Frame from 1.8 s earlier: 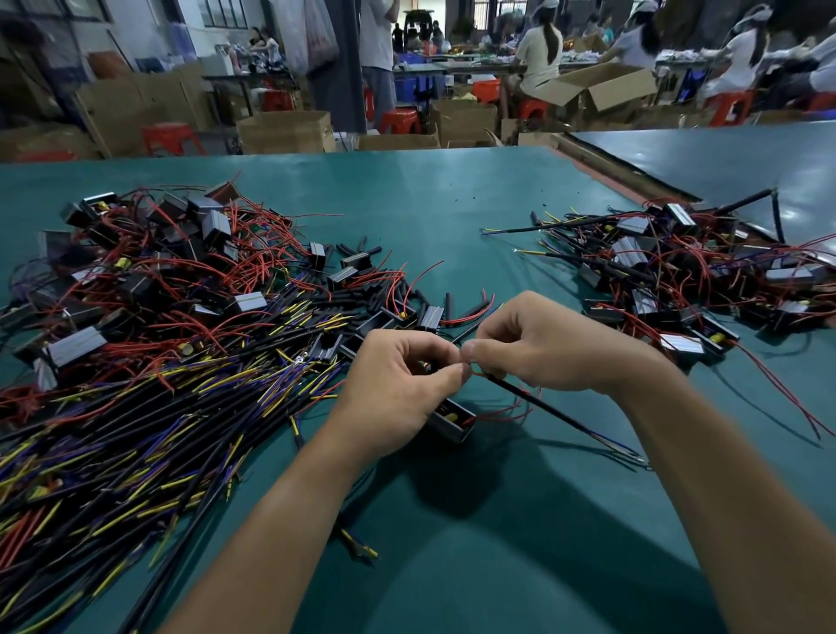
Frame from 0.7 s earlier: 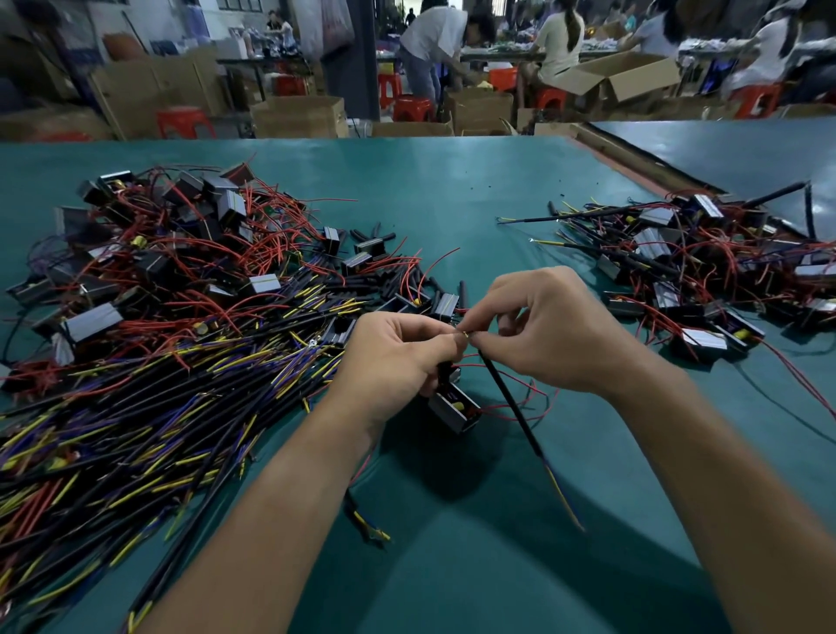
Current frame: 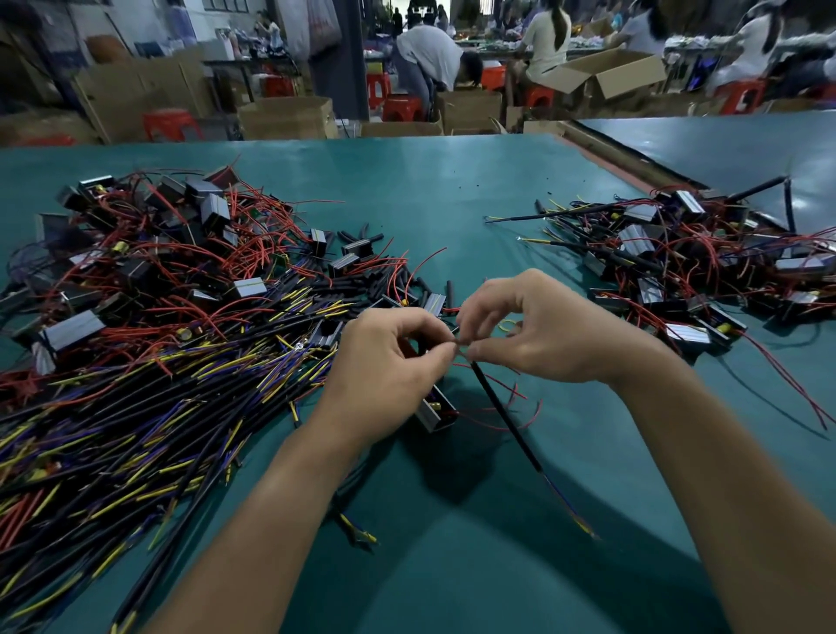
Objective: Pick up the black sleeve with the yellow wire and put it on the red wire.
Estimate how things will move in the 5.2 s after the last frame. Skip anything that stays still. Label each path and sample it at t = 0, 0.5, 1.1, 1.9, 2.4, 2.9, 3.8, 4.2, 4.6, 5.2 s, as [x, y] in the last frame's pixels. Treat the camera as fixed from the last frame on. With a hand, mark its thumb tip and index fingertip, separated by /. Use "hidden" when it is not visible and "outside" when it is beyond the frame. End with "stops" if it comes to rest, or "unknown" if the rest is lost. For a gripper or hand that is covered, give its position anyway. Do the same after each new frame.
black sleeved cable with yellow and purple wires: [517, 434] [513, 422] [523, 429] [502, 461] [502, 436] [483, 463] [509, 477] [502, 462] [505, 465] [567, 348]
left hand: [451, 346]/[457, 352] [440, 346]/[437, 333] [445, 348]/[449, 344] [447, 353]/[444, 357] [432, 345]/[439, 360] [446, 344]/[452, 355] [452, 353]/[458, 355] [447, 347]/[454, 353] [445, 350]/[453, 356] [449, 348]/[442, 349]
right hand: [463, 353]/[463, 352] [452, 336]/[453, 340] [459, 335]/[463, 345] [455, 348]/[460, 362] [444, 342]/[446, 347] [457, 344]/[460, 350] [462, 350]/[460, 356] [489, 359]/[490, 375] [463, 385]/[470, 394] [482, 317]/[473, 325]

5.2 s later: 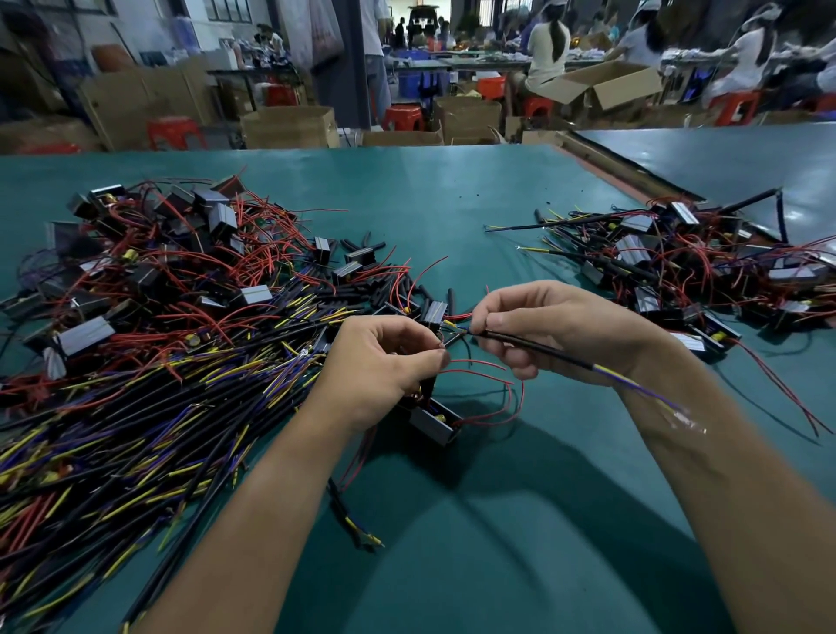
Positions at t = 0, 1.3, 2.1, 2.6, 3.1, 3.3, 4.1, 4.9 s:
black sleeved cable with yellow and purple wires: [564, 357] [519, 239] [511, 236] [505, 241] [518, 250] [522, 249] [550, 277] [550, 281]
pair of small metal-cased modules with red wires: [432, 418] [457, 418] stops
left hand: [450, 357]/[444, 358] [456, 386]/[444, 380] [463, 375]/[454, 370] [453, 384]/[457, 364] [450, 367]/[456, 363] [452, 372]/[459, 367] [457, 367]/[466, 371] [465, 370]/[466, 370]
right hand: [483, 327]/[474, 335] [480, 303]/[468, 310] [461, 332]/[463, 324] [457, 331]/[464, 323] [462, 337]/[469, 331] [463, 341]/[467, 334] [469, 360]/[462, 363] [463, 351]/[460, 356]

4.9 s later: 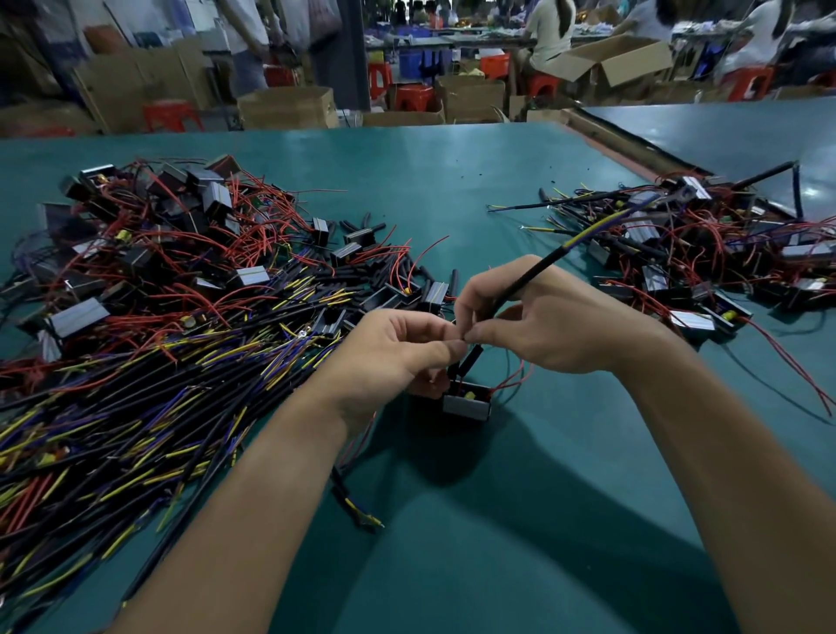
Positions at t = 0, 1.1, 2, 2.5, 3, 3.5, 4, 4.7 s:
black sleeved cable with yellow and purple wires: [555, 255] [569, 263] [560, 257] [569, 270] [564, 270] [564, 277] [546, 298] [558, 290]
pair of small metal-cased modules with red wires: [462, 399] [453, 420] stops
left hand: [467, 349]/[468, 349] [477, 359]/[459, 349] [455, 352]/[453, 349] [453, 344]/[460, 344] [454, 347]/[459, 346] [451, 343]/[456, 345] [451, 330]/[443, 335] [471, 340]/[466, 350]
right hand: [465, 329]/[462, 335] [471, 339]/[468, 345] [461, 343]/[460, 339] [465, 340]/[461, 340] [458, 332]/[468, 348] [465, 342]/[465, 353] [462, 329]/[467, 342] [463, 332]/[464, 344]

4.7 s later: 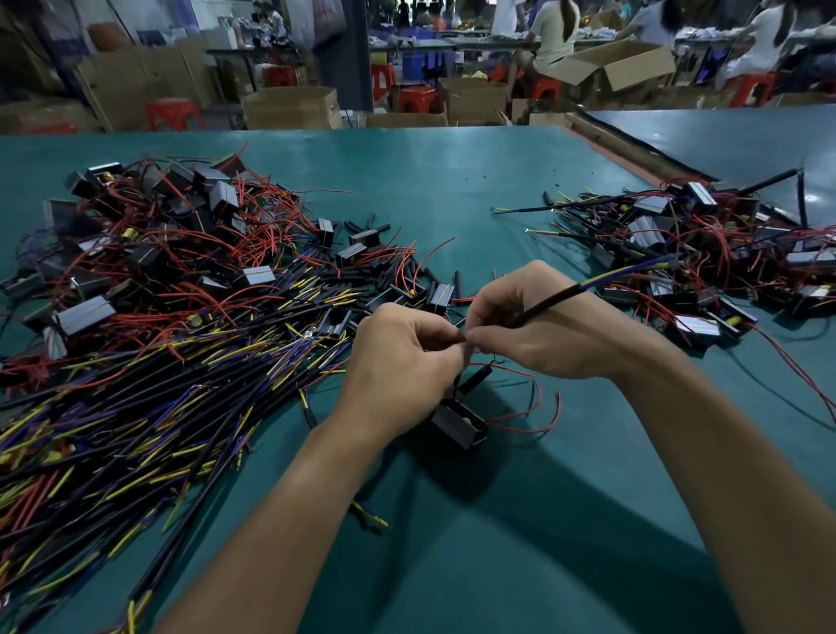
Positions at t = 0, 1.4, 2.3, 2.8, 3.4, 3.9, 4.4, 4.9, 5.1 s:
black sleeved cable with yellow and purple wires: [566, 294] [572, 273] [563, 268] [565, 280] [575, 283] [587, 289] [591, 309] stops
left hand: [478, 343]/[473, 353] [462, 347]/[464, 346] [461, 353]/[448, 337] [467, 347]/[459, 352] [465, 358]/[470, 361] [474, 358]/[478, 359] [469, 362]/[475, 372] [470, 365]/[471, 365] [478, 364]/[471, 358]
right hand: [470, 335]/[471, 347] [464, 334]/[473, 341] [468, 348]/[464, 349] [480, 345]/[470, 353] [469, 348]/[463, 350] [477, 347]/[481, 358] [472, 362]/[479, 369] [474, 352]/[485, 363] [472, 350]/[489, 362]

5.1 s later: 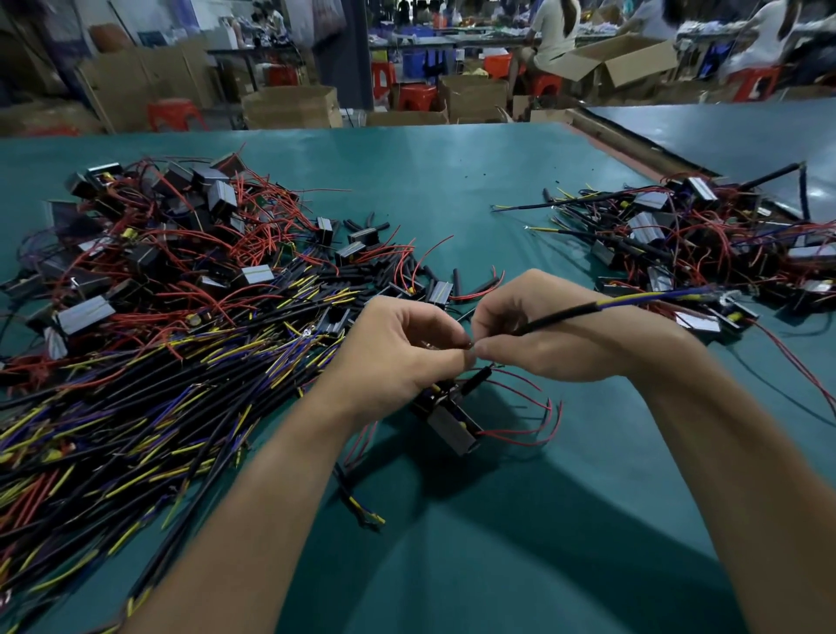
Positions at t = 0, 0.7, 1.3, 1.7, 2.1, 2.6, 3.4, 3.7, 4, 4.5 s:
black sleeved cable with yellow and purple wires: [588, 309] [590, 297] [579, 329] [583, 315] [592, 304] [580, 299] [555, 240] [548, 242] [529, 233] [529, 220]
left hand: [476, 361]/[469, 355] [465, 345]/[469, 346] [451, 352]/[466, 363] [451, 356]/[463, 360] [450, 359]/[459, 359] [466, 377]/[458, 350] [468, 355]/[449, 328] [471, 357]/[454, 335] [473, 354]/[455, 338] [475, 351]/[450, 322]
right hand: [470, 347]/[486, 359] [468, 344]/[482, 356] [465, 346]/[471, 349] [466, 340]/[470, 347] [453, 338]/[460, 342] [466, 339]/[472, 350] [466, 322]/[464, 282] [467, 324]/[458, 285] [472, 324]/[465, 285] [464, 315]/[462, 281]

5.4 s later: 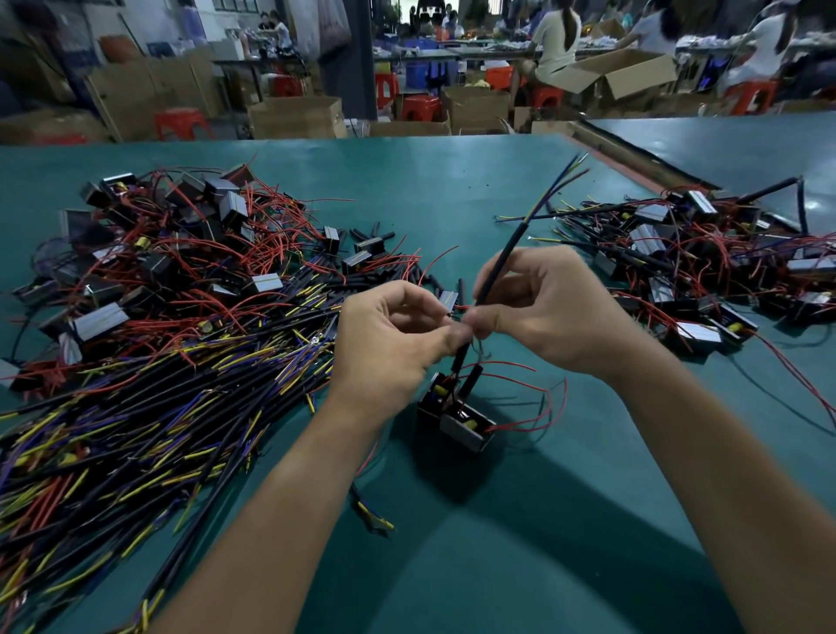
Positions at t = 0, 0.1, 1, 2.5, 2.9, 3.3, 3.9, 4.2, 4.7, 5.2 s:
black sleeved cable with yellow and purple wires: [516, 235] [516, 233] [471, 235] [397, 227] [429, 224] [390, 286] [371, 304] [380, 304] [375, 305] [363, 306]
pair of small metal-cased modules with red wires: [457, 417] [458, 416] [459, 419] [465, 408] [468, 401] [468, 398] [477, 397] [486, 393] [493, 395] [494, 391]
left hand: [473, 333]/[447, 317] [471, 335]/[442, 318] [471, 340]/[477, 336] [448, 316]/[444, 314] [456, 322]/[459, 322] [462, 331]/[450, 329] [446, 336]/[448, 345] [440, 337]/[445, 350] [449, 341]/[453, 347] [443, 336]/[457, 331]
right hand: [467, 318]/[476, 305] [467, 315]/[477, 299] [450, 311]/[467, 314] [456, 369]/[460, 374] [461, 357]/[465, 363] [458, 354]/[460, 356] [450, 353]/[463, 355] [456, 349]/[460, 344] [464, 349]/[463, 349] [474, 346]/[469, 345]

